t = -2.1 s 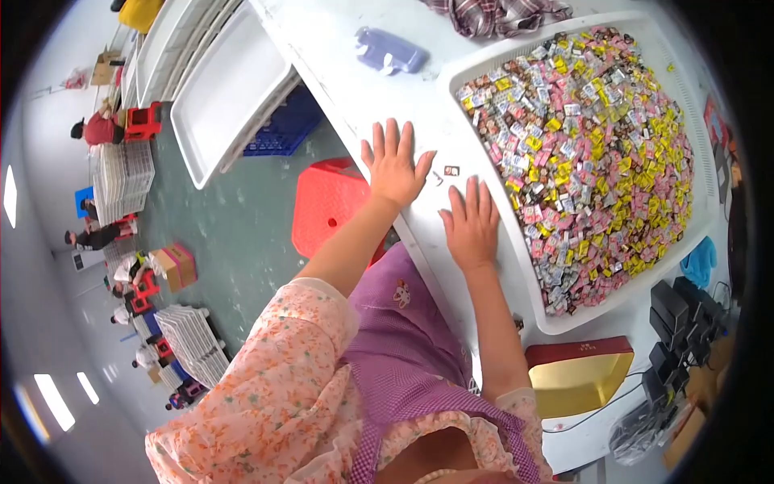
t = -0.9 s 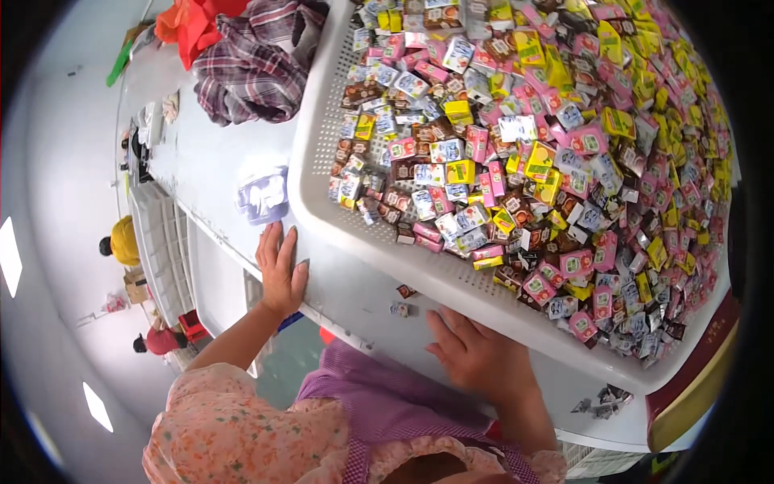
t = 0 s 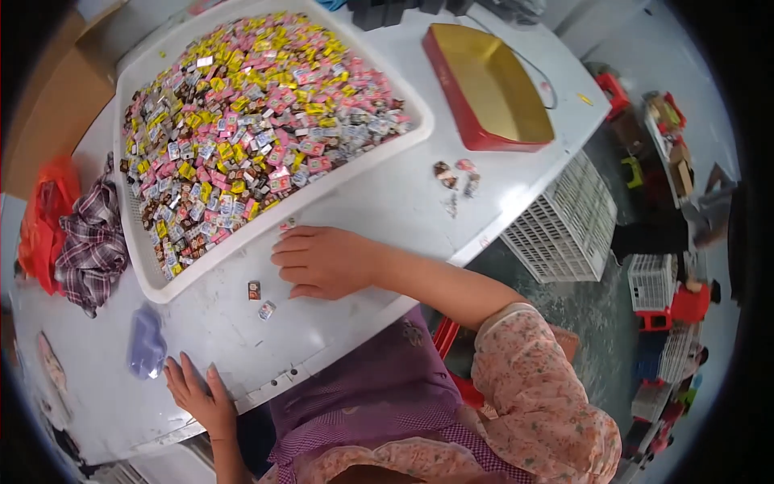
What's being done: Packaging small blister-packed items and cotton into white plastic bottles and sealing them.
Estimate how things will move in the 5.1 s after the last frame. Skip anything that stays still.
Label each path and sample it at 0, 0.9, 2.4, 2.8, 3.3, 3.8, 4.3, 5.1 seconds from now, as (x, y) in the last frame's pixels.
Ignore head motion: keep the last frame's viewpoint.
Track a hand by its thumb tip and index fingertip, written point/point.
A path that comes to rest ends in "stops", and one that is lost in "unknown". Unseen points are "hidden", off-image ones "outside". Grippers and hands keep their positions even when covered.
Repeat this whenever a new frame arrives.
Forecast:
black-lidded flask wrapped in clear plastic: hidden (19, 331) (61, 348) (76, 324) (77, 357) (89, 421) (82, 422) (82, 422)
red fabric tote bag: (44, 240) (44, 240) (44, 240) (44, 240) (44, 240) (44, 240) (44, 240) (44, 258)
orange plastic bag: (54, 184) (54, 184) (54, 184) (54, 184) (54, 184) (54, 184) (54, 184) (64, 203)
left hand: (205, 375)/(180, 359) (96, 343)/(84, 338) (49, 320)/(55, 316) (65, 316)/(60, 340) (67, 363)/(65, 352) (103, 417)/(92, 414) unknown
right hand: (296, 296)/(292, 278) (320, 281)/(304, 266) (326, 282)/(310, 266) (330, 277)/(315, 260) (330, 281)/(311, 265) unknown

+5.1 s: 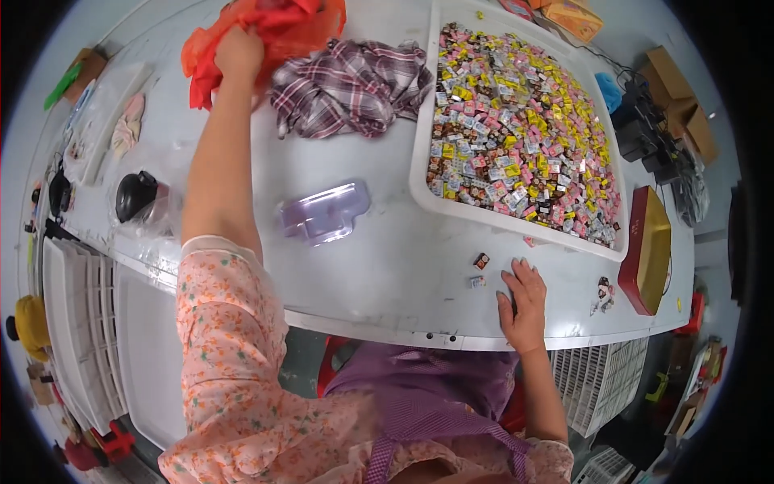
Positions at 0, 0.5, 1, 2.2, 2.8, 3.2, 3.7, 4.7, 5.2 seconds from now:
red fabric tote bag: (248, 39) (212, 67) (209, 82) (200, 103) (217, 117) (174, 119) (189, 111) (191, 244) (191, 244)
orange plastic bag: (317, 24) (299, 27) (312, 23) (315, 48) (289, 44) (284, 37) (289, 40) stops
clear plastic bag of medicine: hidden hidden hidden hidden hidden hidden hidden (255, 125) (410, 242)
left hand: (254, 37)/(248, 38) (160, 17)/(160, 20) (288, 42)/(288, 26) (293, 34)/(301, 31) (295, 46)/(303, 38) (272, 36)/(275, 24) (295, 50)/(286, 44) (269, 145)/(235, 110) (375, 237)/(421, 224)

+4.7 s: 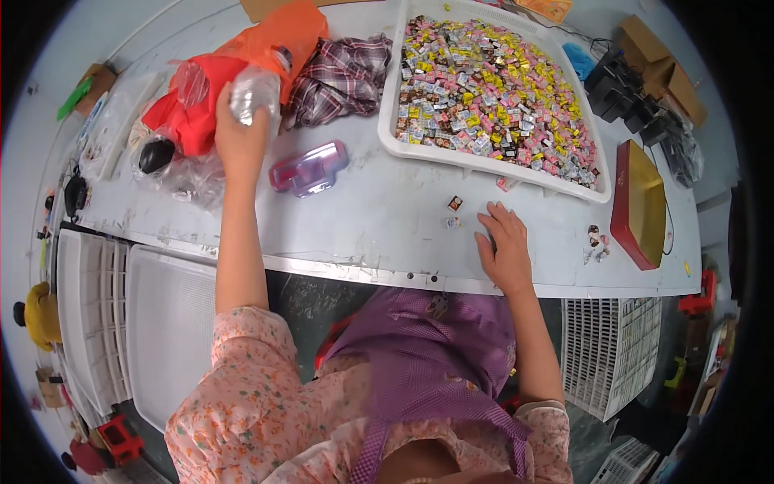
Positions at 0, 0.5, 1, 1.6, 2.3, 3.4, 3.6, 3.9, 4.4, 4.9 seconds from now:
clear plastic bag of medicine: (254, 99) (377, 174) (477, 281) (483, 414) (468, 424) (480, 418) (478, 409) (480, 410) (483, 417) (473, 420)
left hand: (265, 113)/(239, 89) (347, 171)/(385, 157) (472, 274)/(481, 255) (469, 405)/(506, 394) (486, 400)/(487, 398) (484, 404)/(485, 403) (482, 397)/(482, 396) (483, 403)/(490, 401) (474, 404)/(480, 406) (488, 400)/(491, 397)
right hand: (483, 238)/(483, 219) (480, 233)/(486, 213) (549, 308)/(563, 293) (478, 404)/(505, 396) (477, 447)/(489, 430) (467, 422)/(484, 418) (464, 413)/(478, 412) (467, 412)/(476, 411) (469, 425)/(473, 422) (476, 439)/(476, 428)

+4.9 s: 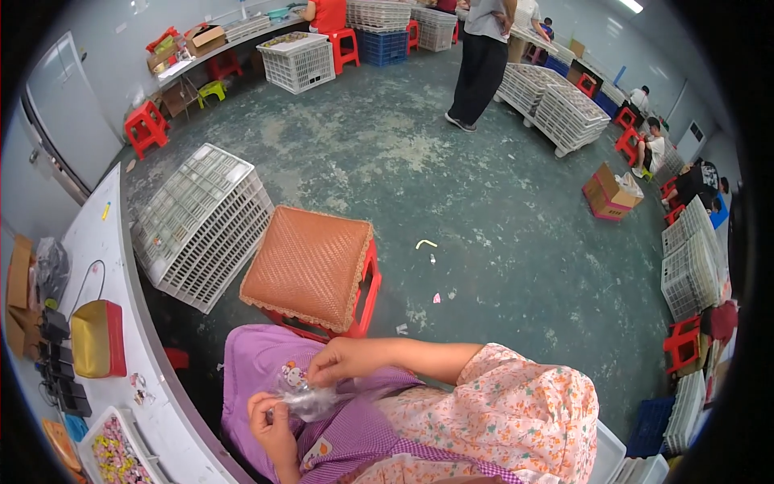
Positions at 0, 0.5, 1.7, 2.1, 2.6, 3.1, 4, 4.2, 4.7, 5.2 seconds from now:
clear plastic bag of medicine: (308, 399) (308, 401) (300, 393) (297, 383) (295, 382) (297, 385) (291, 392) (286, 392) (283, 387) (303, 375)
left hand: (284, 405)/(279, 405) (282, 403)/(279, 405) (286, 405)/(282, 399) (251, 411)/(254, 397) (259, 430)/(250, 419) (230, 443)/(221, 435) (175, 463)/(165, 447) (171, 450)/(161, 428) (243, 435)/(240, 410) (269, 433)/(269, 412)
right hand: (316, 383)/(312, 386) (325, 401)/(311, 393) (310, 383)/(309, 377) (313, 360)/(311, 360) (315, 351)/(313, 349) (317, 357)/(318, 351) (327, 347)/(324, 342) (331, 333)/(326, 324) (290, 407)/(291, 397) (303, 414)/(290, 409)

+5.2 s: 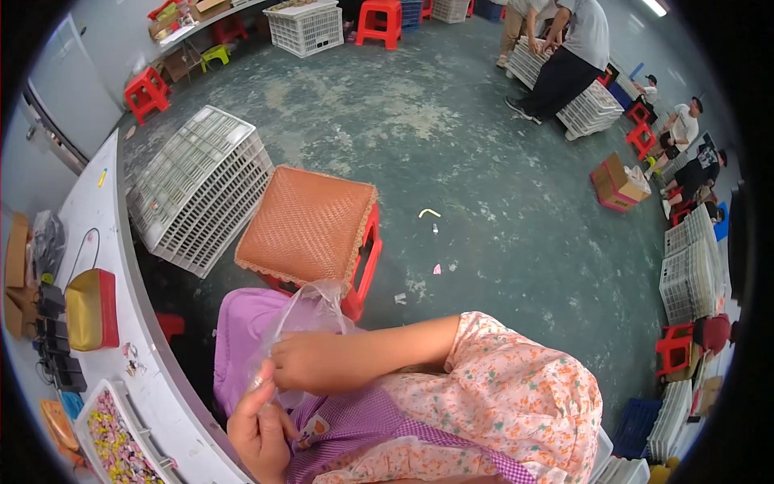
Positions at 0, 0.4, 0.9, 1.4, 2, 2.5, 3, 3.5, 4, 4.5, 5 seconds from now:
clear plastic bag of medicine: (296, 345) (293, 354) (291, 356) (290, 356) (288, 357) (281, 361) (279, 363) (262, 373) (249, 379) (183, 417) (144, 437)
silver blister pack: hidden hidden hidden hidden hidden hidden hidden hidden hidden (263, 341) (263, 307)
left hand: (259, 407)/(259, 385) (260, 411)/(263, 391) (260, 409)/(262, 390) (259, 409)/(261, 388) (255, 410)/(254, 386) (236, 411)/(233, 384) (233, 410)/(232, 383) (206, 414)/(203, 394) (183, 421)/(176, 398) unknown
right hand: (295, 386)/(282, 380) (296, 373)/(279, 357) (295, 380)/(282, 361) (295, 383)/(281, 362) (296, 384)/(283, 363) (287, 376)/(273, 357) (285, 366)/(279, 359) (269, 356)/(258, 352) (265, 361)/(258, 355) (263, 341)/(254, 331) (269, 319)/(261, 307)

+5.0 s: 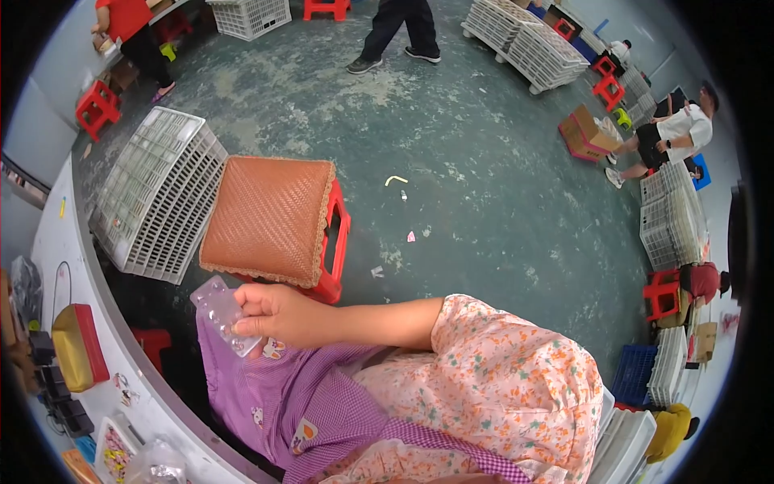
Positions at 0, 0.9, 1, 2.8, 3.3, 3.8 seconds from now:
clear plastic bag of medicine: (157, 466) (179, 475) stops
silver blister pack: (226, 316) (228, 288) (224, 291) outside outside hidden
right hand: (235, 328)/(225, 316) (233, 302)/(229, 300) (230, 303)/(225, 302) unknown

